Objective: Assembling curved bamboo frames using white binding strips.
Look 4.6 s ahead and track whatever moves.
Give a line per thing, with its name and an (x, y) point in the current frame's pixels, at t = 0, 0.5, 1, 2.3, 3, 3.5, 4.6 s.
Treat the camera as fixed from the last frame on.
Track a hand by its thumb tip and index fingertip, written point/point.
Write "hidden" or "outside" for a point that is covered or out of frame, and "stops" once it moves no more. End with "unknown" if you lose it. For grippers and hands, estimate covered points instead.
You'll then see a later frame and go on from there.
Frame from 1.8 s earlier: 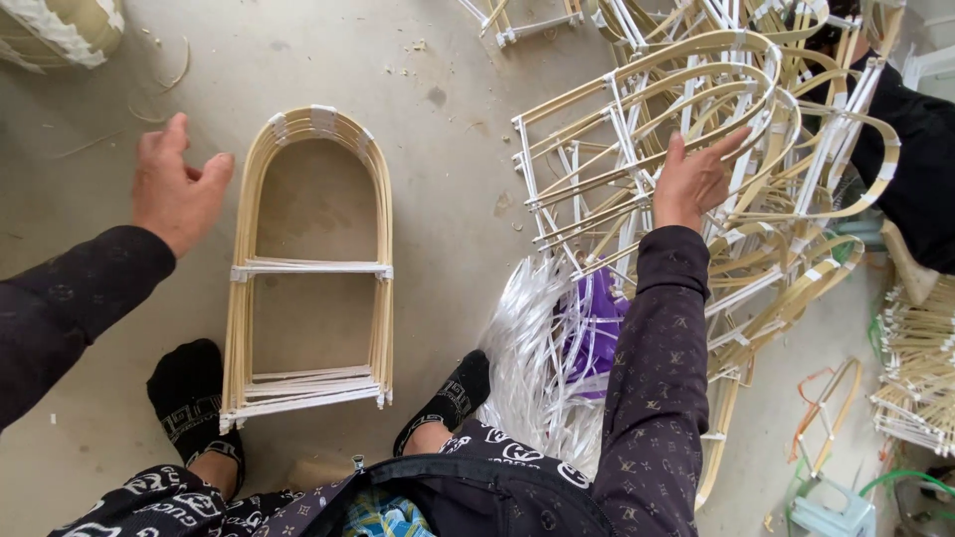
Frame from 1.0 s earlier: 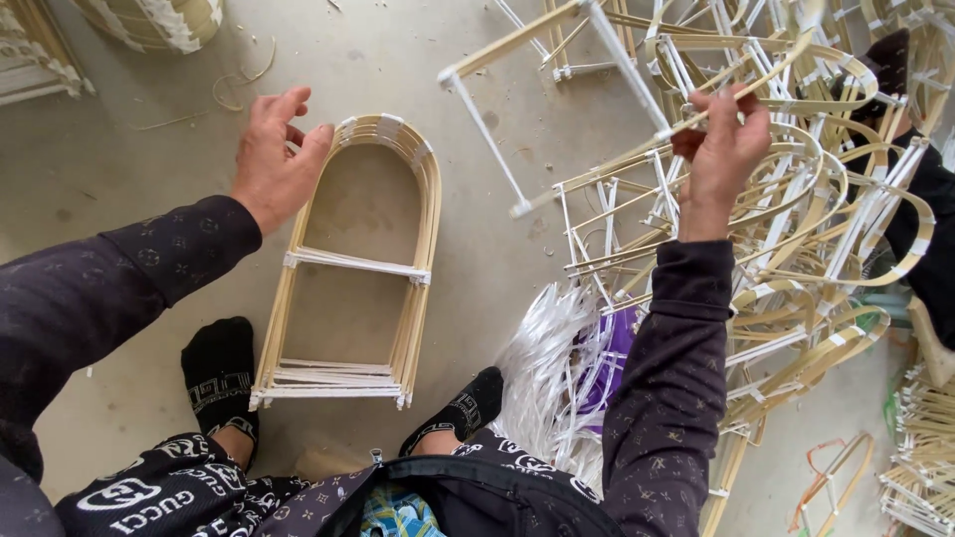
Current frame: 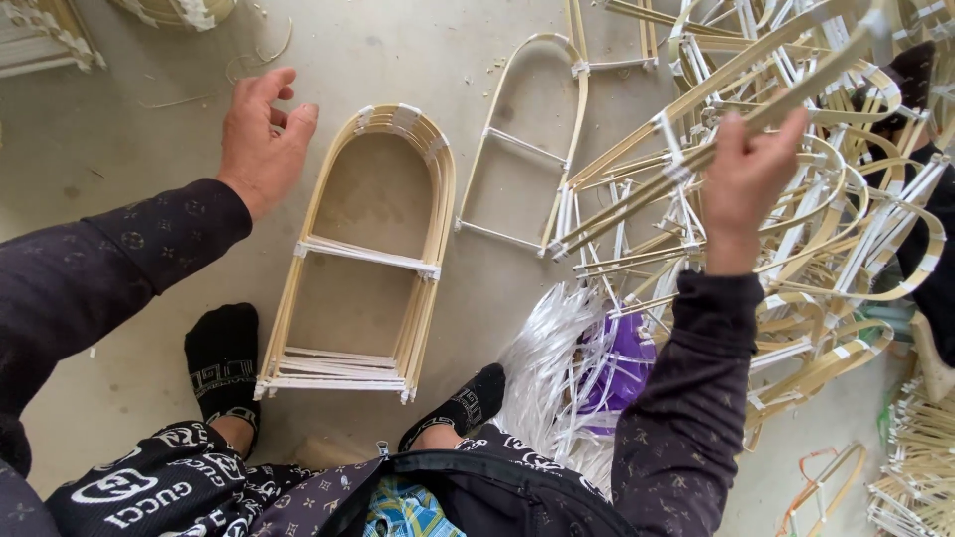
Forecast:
arched bamboo frame: (694, 142) (452, 216) (377, 257) (376, 252) hidden hidden hidden
arched bamboo frame: (527, 146) (527, 146) (527, 146) (527, 146) (540, 147) (552, 172) (376, 267)
left hand: (311, 112)/(295, 74) (370, 104)/(383, 113) (318, 192)/(324, 150) (326, 196)/(313, 143) (291, 153)/(266, 114) (308, 44)/(312, 11) (315, 190)/(325, 140)
right hand: (735, 114)/(791, 92) (580, 180)/(570, 142) (450, 216)/(461, 190) (443, 200)/(463, 180) (486, 192)/(486, 179) (581, 231)/(629, 153) (448, 228)/(472, 180)

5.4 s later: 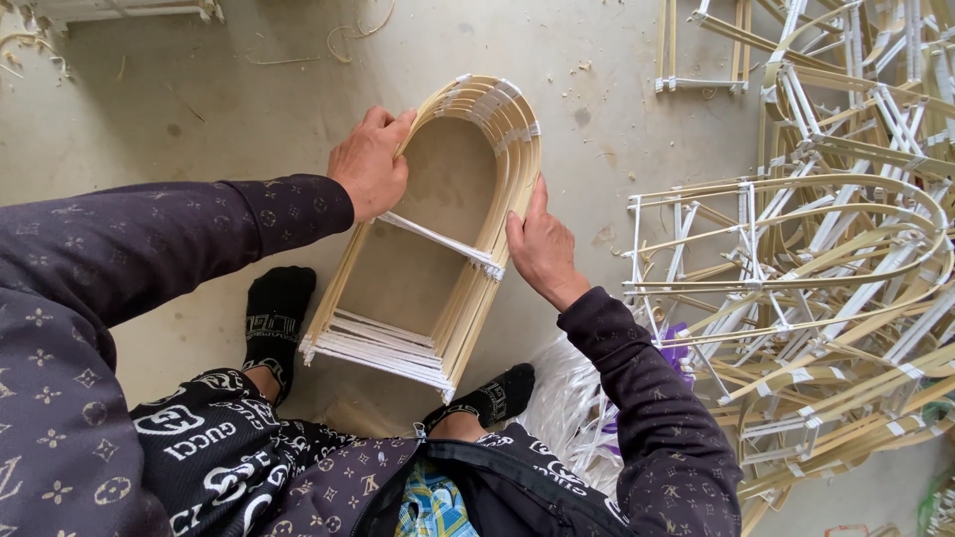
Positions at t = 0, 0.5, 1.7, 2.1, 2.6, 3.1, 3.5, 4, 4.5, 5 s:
arched bamboo frame: (761, 242) (761, 242) (761, 242) (761, 242) (761, 242) (767, 249) (757, 226) (526, 230) (453, 236) (451, 237)
left hand: (398, 161)/(410, 111) (403, 159)/(411, 103) (450, 255)/(463, 243) (455, 256)/(461, 246) (446, 253)/(465, 239) (470, 275)/(496, 232) (516, 230)/(540, 174) (531, 89)/(530, 52) (424, 132)/(441, 106) (422, 137)/(432, 111)
right hand: (513, 216)/(549, 172) (512, 213)/(552, 169) (520, 182)/(544, 176) (565, 110)/(573, 134) (610, 163)/(645, 138) (832, 266)/(941, 281) (867, 271)/(942, 262) (670, 185)/(706, 127) (552, 185)/(577, 144) (547, 185)/(568, 143)

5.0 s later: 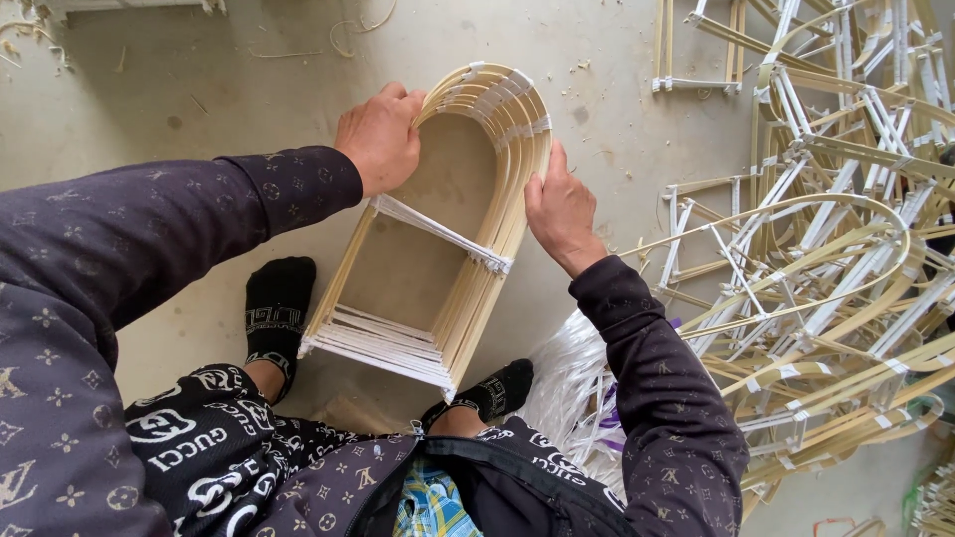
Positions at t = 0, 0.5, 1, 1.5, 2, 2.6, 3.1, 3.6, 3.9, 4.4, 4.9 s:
arched bamboo frame: (746, 276) (746, 276) (752, 273) (760, 235) (477, 221) (452, 233) (455, 232) (450, 227) hidden hidden hidden
left hand: (410, 132)/(421, 106) (410, 135)/(417, 106) (391, 95)/(374, 40) (425, 54)/(413, 7) (458, 126)/(466, 67) (407, 142)/(420, 98) (404, 142)/(418, 92) (410, 146)/(419, 90) (400, 116)/(385, 93) (369, 157)/(376, 198) (389, 144)/(391, 171)
right hand: (537, 179)/(558, 138) (529, 174)/(558, 137) (805, 229)/(883, 226) (865, 268)/(881, 255) (584, 197)/(597, 154) (531, 210)/(565, 162) (529, 208)/(564, 163) (517, 205)/(561, 161) (558, 184)/(572, 174) (484, 244)/(476, 254) (481, 248)/(471, 256)

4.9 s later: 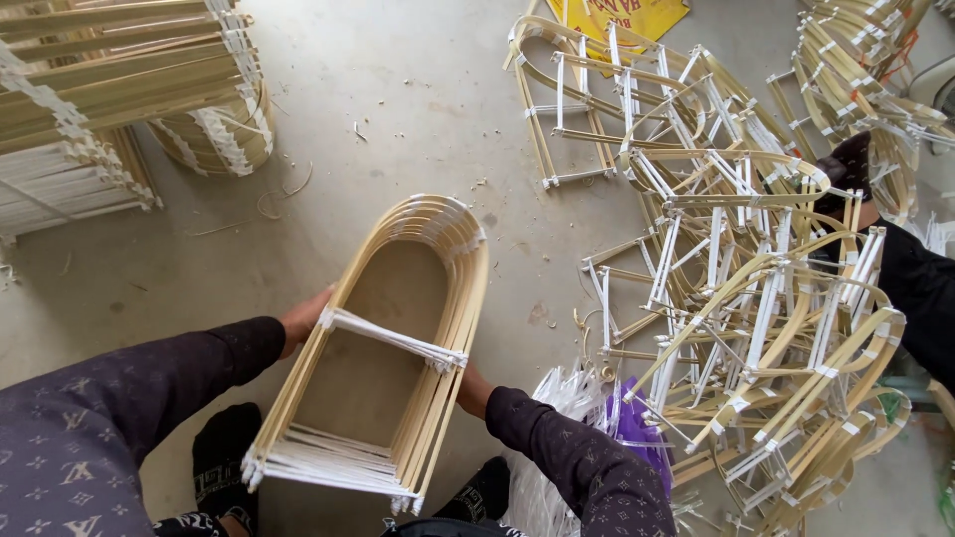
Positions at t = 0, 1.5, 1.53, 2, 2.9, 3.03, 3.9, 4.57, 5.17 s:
stack of arched bamboo frames: (385, 343) (399, 330) (398, 330) (393, 318) (434, 300) (451, 293) (440, 296) (466, 298) (432, 297)
left hand: (334, 283)/(341, 305) (267, 375)/(278, 379) (266, 373)/(277, 379) (264, 281)/(272, 294) (292, 223)/(301, 225) (315, 255)/(312, 225) (285, 291)/(291, 259) (315, 269)/(314, 251) (437, 353)/(472, 317)
right hand: (438, 356)/(431, 365) (510, 278)/(501, 275) (510, 280)/(501, 277) (516, 369)/(506, 362) (580, 337)/(537, 311) (580, 340)/(539, 311) (547, 346)/(538, 328) (558, 335)/(539, 310) (463, 377)/(461, 360)

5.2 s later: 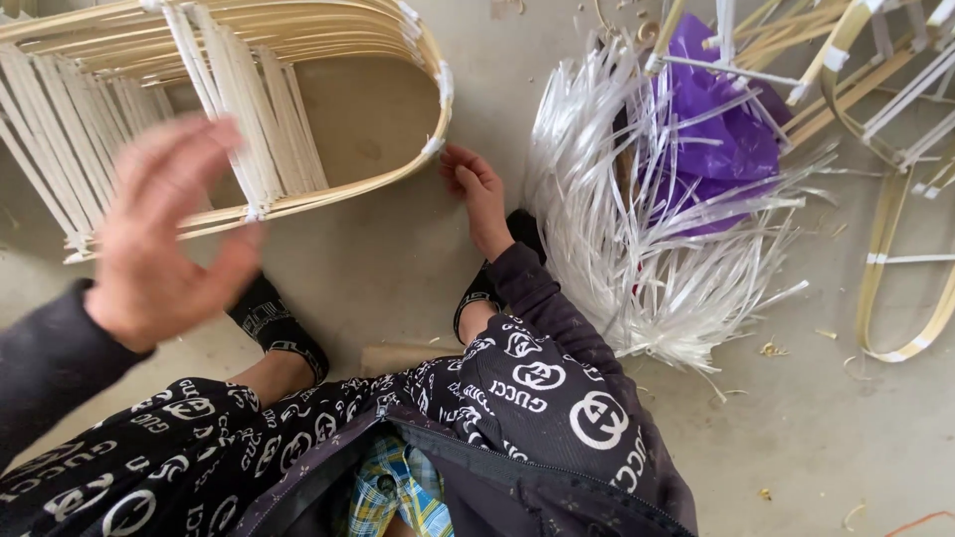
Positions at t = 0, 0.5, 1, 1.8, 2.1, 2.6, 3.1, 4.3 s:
left hand: (249, 218)/(230, 141) (350, 305)/(375, 251) (362, 310)/(388, 259) (365, 312)/(394, 263) (370, 219)/(401, 182) (421, 140)/(415, 139) (429, 163)/(435, 159) (425, 167)/(430, 166)
right hand: (461, 168)/(450, 148) (448, 167)/(436, 145) (440, 156)/(442, 145) (439, 155)/(444, 141) (452, 158)/(460, 137) (445, 184)/(453, 145) (431, 204)/(438, 146) (426, 217)/(443, 156)

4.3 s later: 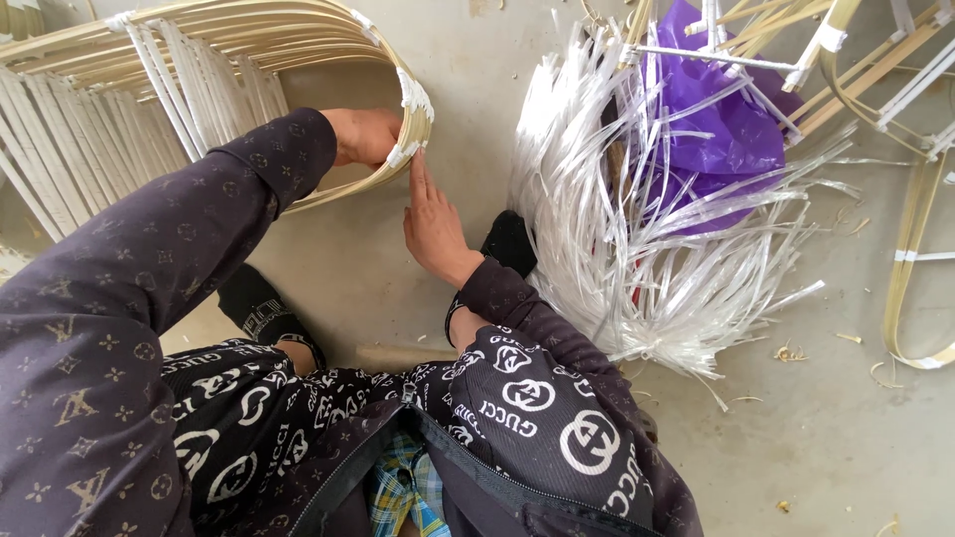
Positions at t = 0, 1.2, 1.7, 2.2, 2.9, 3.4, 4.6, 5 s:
stack of arched bamboo frames: (209, 112) (232, 85) (260, 124) (300, 134) (347, 149) (328, 134) (295, 124) (295, 124)
right hand: (413, 216)/(426, 151) (481, 172)/(479, 125) (439, 95)/(441, 92) (450, 99)/(436, 100) (534, 63)/(511, 68) (516, 49)/(498, 47) (537, 203)/(559, 182) (542, 156)/(544, 136)

